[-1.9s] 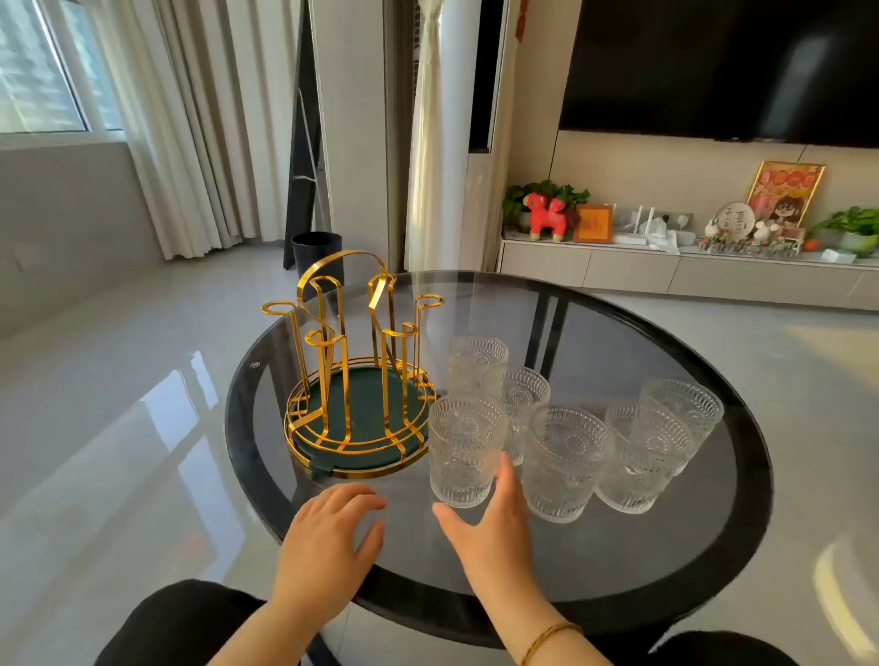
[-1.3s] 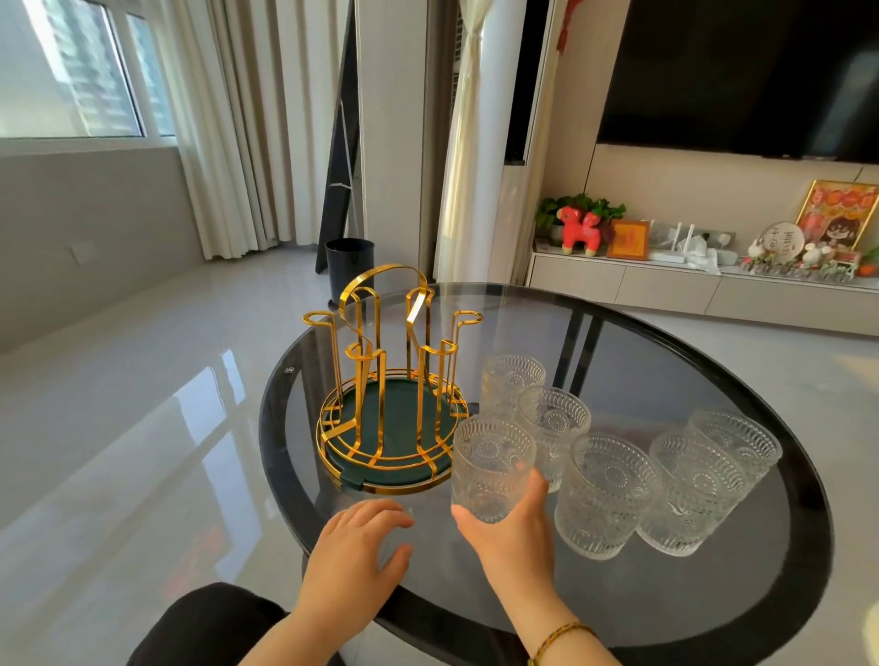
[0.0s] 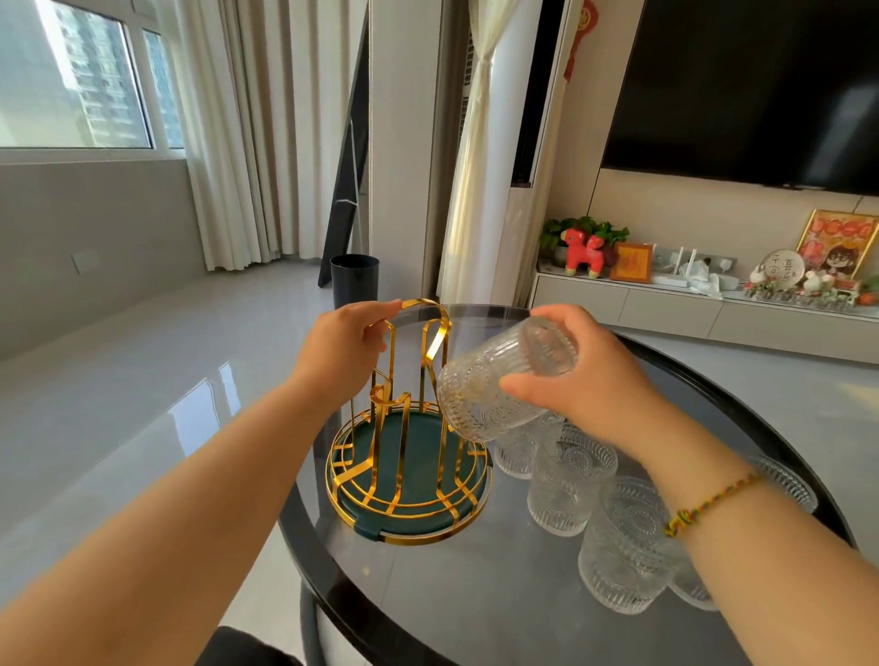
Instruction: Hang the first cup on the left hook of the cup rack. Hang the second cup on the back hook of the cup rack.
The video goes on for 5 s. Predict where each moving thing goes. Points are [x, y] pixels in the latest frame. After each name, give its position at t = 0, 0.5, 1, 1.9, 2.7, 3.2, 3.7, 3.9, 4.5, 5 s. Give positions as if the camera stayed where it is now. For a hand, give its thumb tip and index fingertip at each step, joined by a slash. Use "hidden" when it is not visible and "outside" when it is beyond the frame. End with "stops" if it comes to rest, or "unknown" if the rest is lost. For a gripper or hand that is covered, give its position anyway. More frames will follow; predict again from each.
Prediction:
ribbed clear glass cup: [503, 380] [457, 422] stops
ribbed clear glass cup: [629, 547] [629, 547] [629, 547] [629, 547] [624, 546] [656, 487] [610, 356] [592, 319] [504, 314] [488, 361]
left hand: [379, 321]/[392, 294] [377, 324]/[390, 292] [376, 321]/[389, 292] [502, 589]/[518, 564] [503, 593]/[507, 553] [468, 524]/[490, 498] [425, 323]/[429, 287] [431, 318]/[418, 270] [424, 327]/[417, 280] [423, 328]/[415, 281]
right hand: [494, 378]/[519, 304] [433, 411]/[442, 342] [434, 407]/[445, 351] [615, 603]/[660, 554] [576, 576]/[648, 539] [653, 536]/[694, 454] [609, 336]/[641, 275] [577, 292]/[608, 240] [475, 292]/[501, 237] [451, 349]/[476, 294]

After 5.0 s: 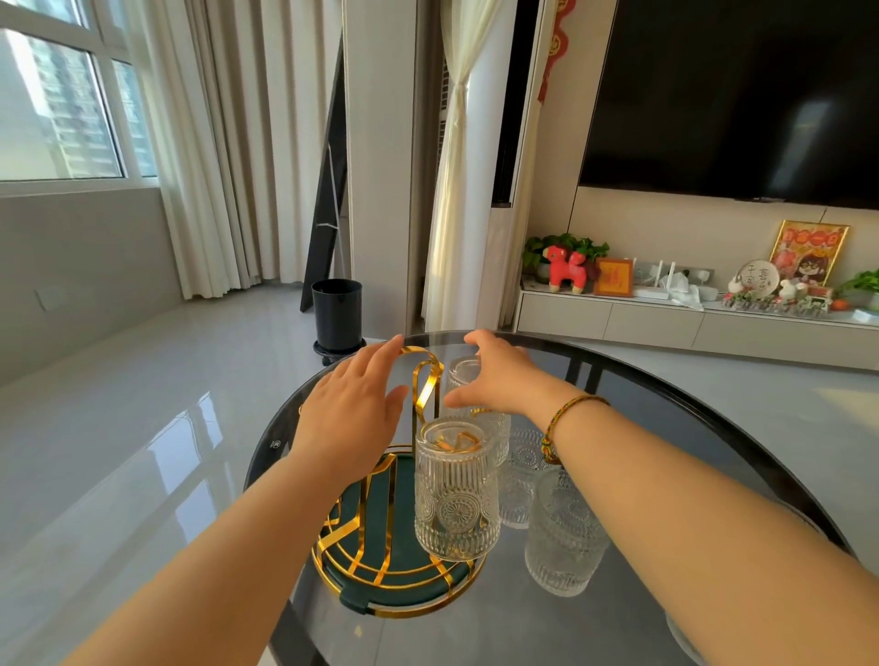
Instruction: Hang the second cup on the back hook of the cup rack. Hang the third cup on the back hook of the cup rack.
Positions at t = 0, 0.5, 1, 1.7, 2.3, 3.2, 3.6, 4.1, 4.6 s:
ribbed clear glass cup: [478, 406] [473, 408] [457, 413] [460, 422] stops
ribbed clear glass cup: [566, 536] [566, 536] [566, 536] [566, 536] [566, 536] [566, 536] [570, 530] [583, 539] [597, 529]
left hand: [407, 381]/[396, 328] [394, 377]/[392, 330] [377, 371]/[375, 326] [381, 375]/[375, 327] [376, 376]/[373, 327] [524, 616]/[532, 588] [515, 628]/[514, 582] [514, 627]/[514, 581] [463, 619]/[488, 598]
right hand: [438, 399]/[462, 336] [430, 406]/[452, 338] [413, 404]/[437, 349] [419, 397]/[438, 362] [390, 476]/[390, 411] [551, 580]/[624, 511] [528, 569]/[605, 504] [543, 583]/[596, 525] [588, 562]/[615, 477]

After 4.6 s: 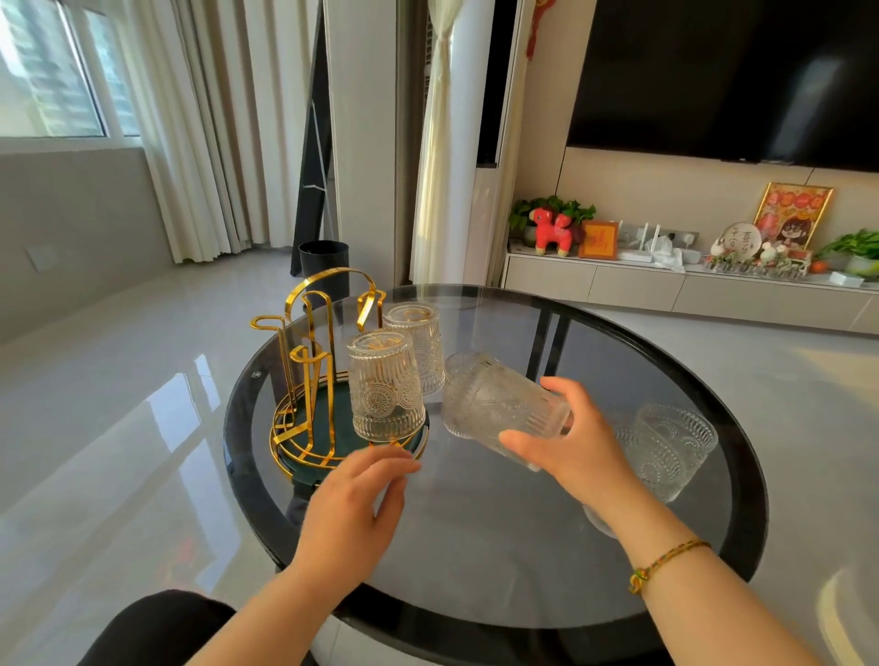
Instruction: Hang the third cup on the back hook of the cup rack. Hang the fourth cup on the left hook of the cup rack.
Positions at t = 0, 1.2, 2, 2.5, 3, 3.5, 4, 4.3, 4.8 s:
ribbed clear glass cup: [508, 411] [408, 239] [364, 302] [364, 314] [373, 312] stops
ribbed clear glass cup: [467, 386] [467, 386] [467, 386] [467, 386] [467, 386] [467, 386] [467, 386] [472, 390] [476, 414]
left hand: [398, 481]/[418, 465] [294, 282]/[309, 254] [293, 284]/[307, 255] [290, 283]/[305, 254] [300, 288]/[306, 254] [398, 447]/[415, 441] [424, 498]/[430, 471] stops
right hand: [497, 434]/[530, 375] [388, 221]/[413, 183] [344, 298]/[358, 262] [344, 316]/[352, 283] [378, 302]/[394, 265] [473, 400]/[497, 376] [446, 438]/[500, 395] [444, 415]/[495, 385] [448, 441]/[483, 411]

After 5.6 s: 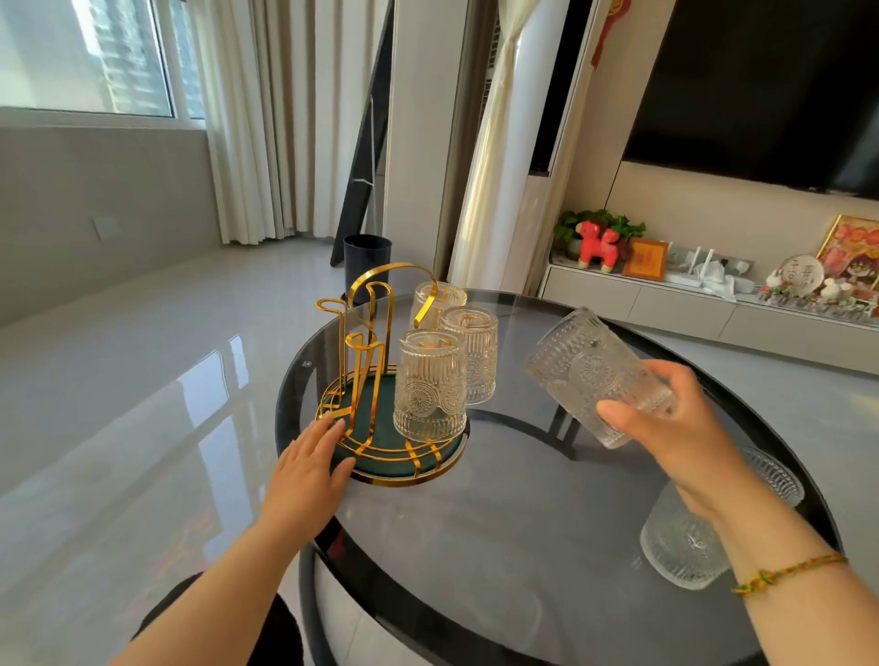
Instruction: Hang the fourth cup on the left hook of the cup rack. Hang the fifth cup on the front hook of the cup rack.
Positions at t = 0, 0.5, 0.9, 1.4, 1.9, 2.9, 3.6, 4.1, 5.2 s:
gold cup rack with green tray: [386, 384] [386, 384] [386, 384] [386, 384] [386, 384] [392, 401] [410, 398] [441, 403] [456, 410]
ribbed clear glass cup: [599, 378] [571, 334] [501, 302] [416, 282] [380, 352] [534, 370] stops
left hand: [353, 450]/[339, 407] [361, 466]/[358, 421] [380, 471]/[375, 458] [356, 460]/[350, 413] [355, 464]/[349, 418] [359, 467]/[348, 417] [354, 470]/[351, 424] [392, 485]/[400, 429] [524, 573]/[528, 516]
right hand: [594, 401]/[623, 361] [569, 347]/[616, 300] [501, 303]/[541, 230] [388, 265]/[386, 203] [349, 342]/[348, 277] [372, 261]/[414, 306] [399, 292]/[415, 308] [459, 314]/[450, 309] [691, 558]/[718, 520]

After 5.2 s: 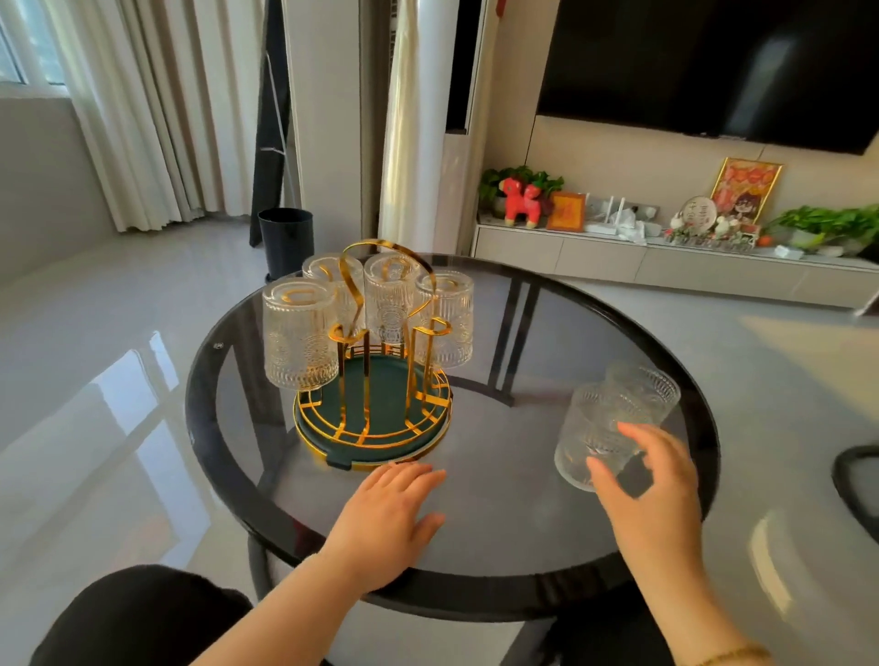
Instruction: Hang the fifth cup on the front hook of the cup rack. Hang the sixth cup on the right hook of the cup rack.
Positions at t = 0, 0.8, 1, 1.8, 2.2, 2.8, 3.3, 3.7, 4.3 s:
ribbed clear glass cup: [599, 438] [591, 429] [575, 433] [395, 315] [354, 304] [348, 359] [350, 369] stops
left hand: [447, 504]/[449, 454] [434, 484]/[438, 461] [386, 489]/[399, 463] [327, 435]/[318, 393] [323, 433]/[314, 392] [329, 436]/[315, 394] [333, 453]/[323, 405] [395, 535]/[407, 514] [447, 500]/[448, 460]
right hand: [584, 460]/[604, 424] [548, 454]/[615, 427] [542, 462]/[593, 413] [395, 337]/[420, 241] [330, 309]/[330, 226] [317, 365]/[318, 293] [326, 364]/[341, 261] [483, 456]/[511, 379] [581, 429]/[658, 408]

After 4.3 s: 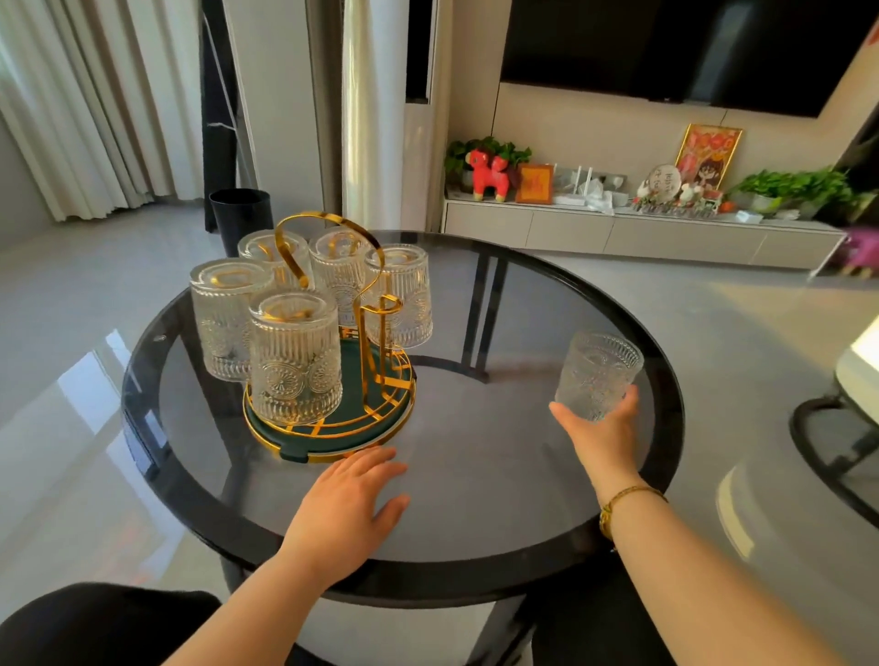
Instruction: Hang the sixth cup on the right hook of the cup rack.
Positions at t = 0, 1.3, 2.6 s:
ribbed clear glass cup: [596, 378] [477, 312] [375, 347]
left hand: [411, 486]/[412, 445] [286, 450]/[264, 391] [287, 447]/[268, 392]
right hand: [548, 403]/[624, 377] [485, 316]/[506, 238] [343, 329]/[360, 281]

